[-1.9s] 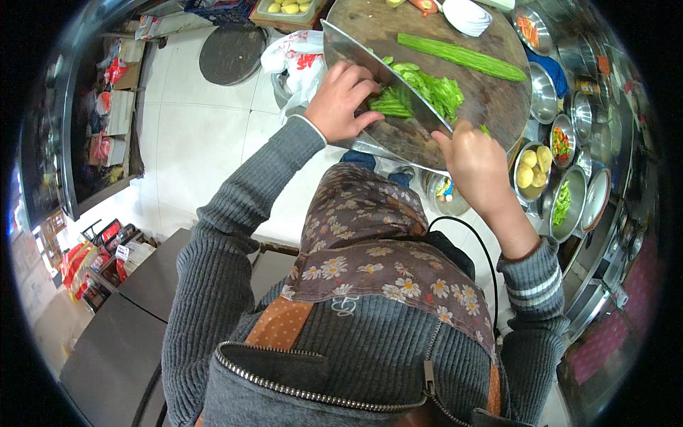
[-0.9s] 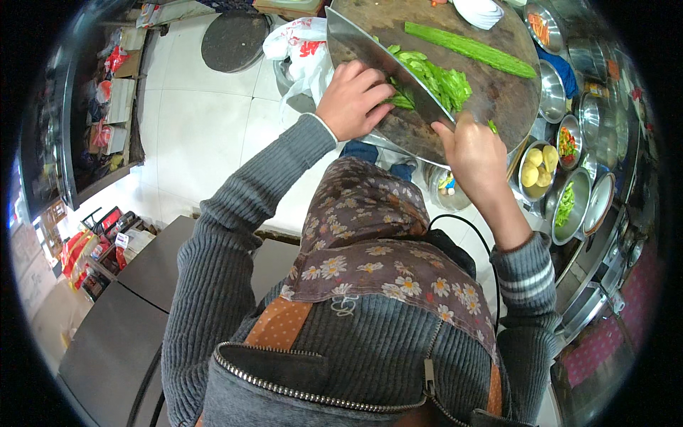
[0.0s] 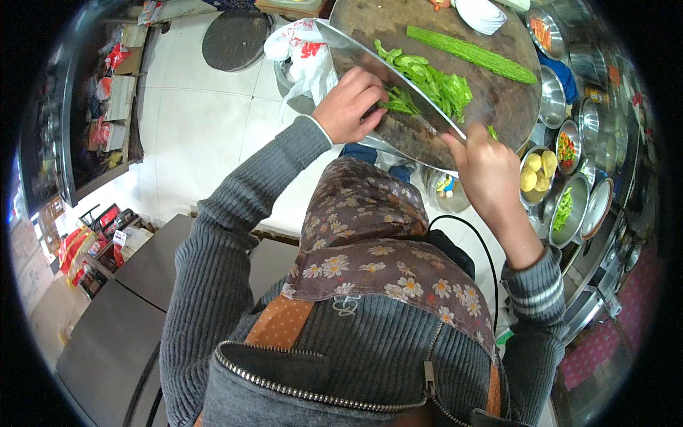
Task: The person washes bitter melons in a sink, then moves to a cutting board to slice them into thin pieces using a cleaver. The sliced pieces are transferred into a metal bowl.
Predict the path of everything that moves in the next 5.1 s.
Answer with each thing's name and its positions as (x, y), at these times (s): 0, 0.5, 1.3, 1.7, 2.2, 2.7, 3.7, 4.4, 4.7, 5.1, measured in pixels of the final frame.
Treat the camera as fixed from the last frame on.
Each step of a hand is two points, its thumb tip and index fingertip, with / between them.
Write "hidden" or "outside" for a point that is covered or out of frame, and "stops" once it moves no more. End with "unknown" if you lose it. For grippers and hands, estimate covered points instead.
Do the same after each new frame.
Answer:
steel cleaver with wooden handle: (386, 77) (383, 83) (379, 86) (378, 81) (383, 69) (568, 116) (541, 190) (541, 163) (527, 172) (501, 156)
bitter melon, cut into a pile of thin slices: (423, 85) (425, 87) (428, 85) (431, 84) (439, 95) stops
left hand: (383, 110)/(384, 99) (377, 110)/(380, 105) (376, 107)/(379, 103) (372, 110)/(377, 107) (378, 106)/(378, 103) (372, 63)/(366, 49) (508, 102)/(539, 140) (431, 27)/(471, 57) (318, 30)/(334, 31) (377, 54)/(359, 37)
right hand: (446, 140)/(471, 146) (438, 139)/(463, 146) (435, 140)/(460, 144) (433, 139)/(456, 145) (436, 128)/(454, 136) (551, 182)/(541, 188) (501, 236)/(493, 243) (528, 211)/(520, 211) (517, 205)/(507, 213) (490, 190)/(483, 198)

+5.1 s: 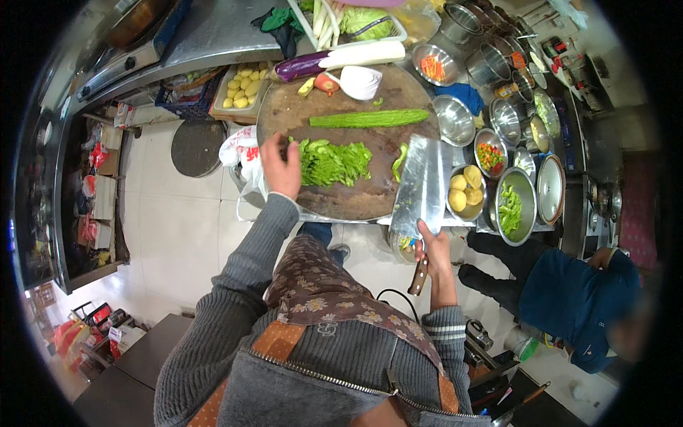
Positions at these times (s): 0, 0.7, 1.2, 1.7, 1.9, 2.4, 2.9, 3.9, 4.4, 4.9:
steel cleaver with wooden handle: (420, 190) (378, 182) (480, 230) (523, 248) (525, 254) (545, 259) (550, 261) (537, 297) (520, 276) (429, 197)
bitter melon, cut into a pile of thin slices: (332, 162) (365, 152) (504, 186) (514, 197) (515, 204) hidden hidden hidden hidden hidden
left hand: (295, 146)/(280, 136) (386, 176)/(373, 138) (501, 211)/(515, 181) (533, 233)/(539, 205) (535, 242)/(542, 221) (500, 170)/(501, 163) (365, 90)/(359, 92) (497, 216)/(495, 211) (423, 181)/(426, 164) (319, 136)/(313, 115)
right hand: (420, 222)/(419, 231) (377, 220)/(382, 228) (464, 246)/(462, 256) (512, 267)/(511, 273) (516, 271)/(515, 274) (533, 288)/(531, 290) (538, 295)/(534, 298) (518, 326)/(516, 326) (509, 307)/(507, 308) (440, 236)/(439, 242)

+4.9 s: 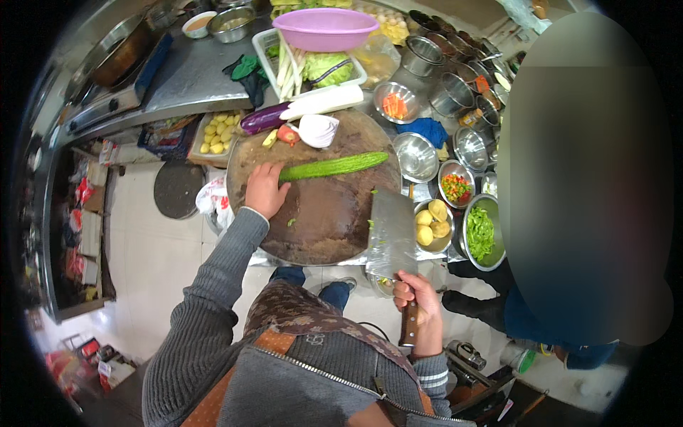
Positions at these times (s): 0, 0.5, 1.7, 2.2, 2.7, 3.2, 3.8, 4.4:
steel cleaver with wooden handle: (391, 237) (384, 238) (388, 246) (386, 251) (380, 250) (386, 251) (397, 232) (386, 220)
long bitter melon half: (331, 167) (330, 163) (325, 156) (325, 157) (318, 154) (310, 184) (299, 198) (292, 213)
left hand: (286, 184)/(279, 165) (283, 186)/(274, 174) (279, 179)/(270, 169) (280, 178)/(270, 168) (283, 179)/(272, 170) (270, 207)/(260, 201) (269, 225)/(261, 213) (277, 221)/(299, 206)
right hand: (404, 274)/(403, 278) (379, 275)/(375, 282) (376, 276)/(376, 286) (374, 283)/(373, 289) (376, 287)/(377, 301) (401, 291)/(397, 296) (399, 277)/(401, 289) (390, 274)/(392, 275)

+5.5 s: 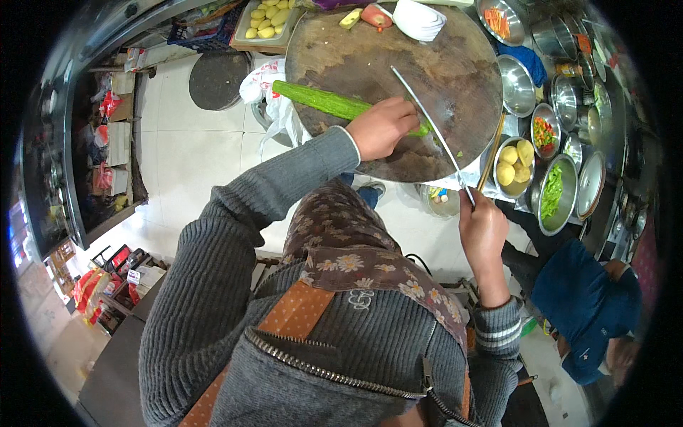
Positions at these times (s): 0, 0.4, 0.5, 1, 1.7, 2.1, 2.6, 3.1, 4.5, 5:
steel cleaver with wooden handle: (430, 126) (429, 131) (424, 130) (424, 131) (425, 133) (423, 136) (423, 139) (418, 140) (480, 153) (499, 160)
small handful of bitter melon slices: hidden hidden hidden hidden (435, 132) (435, 132) (435, 132) (435, 132) (448, 119) (460, 132)
left hand: (401, 132)/(415, 125) (392, 130)/(413, 121) (391, 130)/(411, 122) (392, 132)/(409, 126) (390, 131)/(406, 127) (391, 133)/(403, 130) (390, 131)/(400, 129) (389, 132)/(397, 131) (440, 98)/(449, 97) (429, 135)/(439, 117)
right hand: (464, 198)/(467, 192) (459, 200)/(462, 192) (456, 204)/(458, 196) (456, 209)/(457, 201) (450, 206)/(454, 207) (447, 209)/(449, 204) (443, 209)/(448, 209) (441, 212)/(445, 214) (470, 211)/(475, 236) (485, 201)/(486, 215)

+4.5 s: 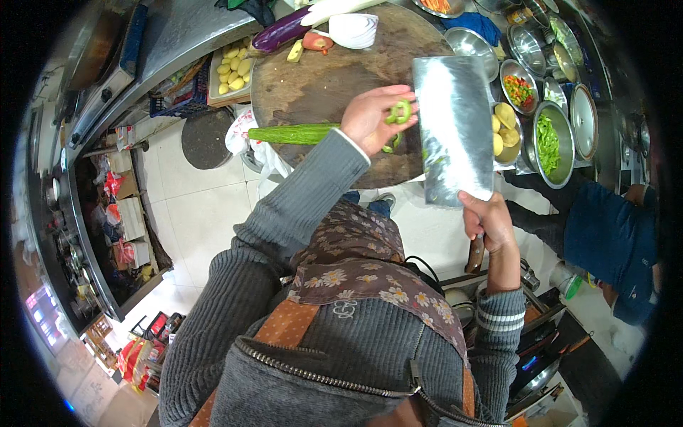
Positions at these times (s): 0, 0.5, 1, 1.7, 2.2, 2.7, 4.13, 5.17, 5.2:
steel cleaver with wooden handle: (454, 132) (480, 132) (424, 138) (588, 215) (565, 250) (569, 248) (459, 149) (393, 153) (391, 151)
long bitter melon half: (309, 133) (309, 133) (309, 133) (309, 133) (309, 133) hidden (330, 148) (320, 154) (320, 155)
small handful of bitter melon slices: (399, 112) (421, 120) (416, 124) (570, 144) hidden hidden hidden hidden hidden
left hand: (397, 94)/(406, 91) (402, 133)/(405, 113) (416, 123)/(407, 99) (557, 144)/(559, 138) (528, 145)/(539, 151) (552, 145)/(559, 141) (360, 154)/(355, 130) (363, 159)/(374, 143) (363, 159)/(375, 144)
right hand: (463, 191)/(475, 214) (480, 177)/(486, 190) (434, 192)/(451, 205) (565, 244)/(563, 257) (545, 276)/(541, 283) (548, 276)/(544, 283) (477, 217)/(477, 223) (451, 215)/(447, 191) (448, 212)/(444, 189)

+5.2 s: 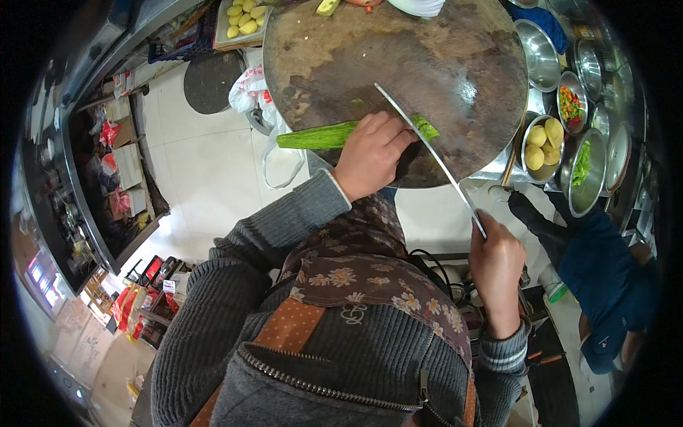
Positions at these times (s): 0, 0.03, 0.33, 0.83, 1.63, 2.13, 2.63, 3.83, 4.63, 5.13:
steel cleaver with wooden handle: (430, 148) (427, 145) (419, 134) (550, 190) (546, 298) (541, 292) (489, 165) (424, 128) (414, 121) (406, 111)
long bitter melon half: (344, 135) (343, 135) (338, 135) (343, 124) (343, 124) (343, 124) (373, 134) (365, 141) (353, 140) (352, 139)
small bitter melon end piece: (426, 128) (426, 128) (426, 128) (464, 136) (540, 261) hidden hidden hidden hidden hidden
left hand: (395, 150)/(412, 135) (395, 150)/(413, 136) (395, 146)/(413, 126) (442, 136)/(461, 118) (524, 258)/(531, 246) (469, 204)/(477, 199) (399, 147)/(403, 130) (410, 157)/(431, 145) (400, 159)/(420, 150) (397, 162)/(413, 152)
right hand: (477, 235)/(481, 209) (474, 229)/(477, 205) (468, 229)/(476, 196) (506, 265)/(508, 263) (502, 320)/(490, 324) (503, 317)/(492, 324) (497, 244)/(498, 240) (470, 215)/(471, 202) (459, 198)/(464, 195) (455, 196)/(459, 192)

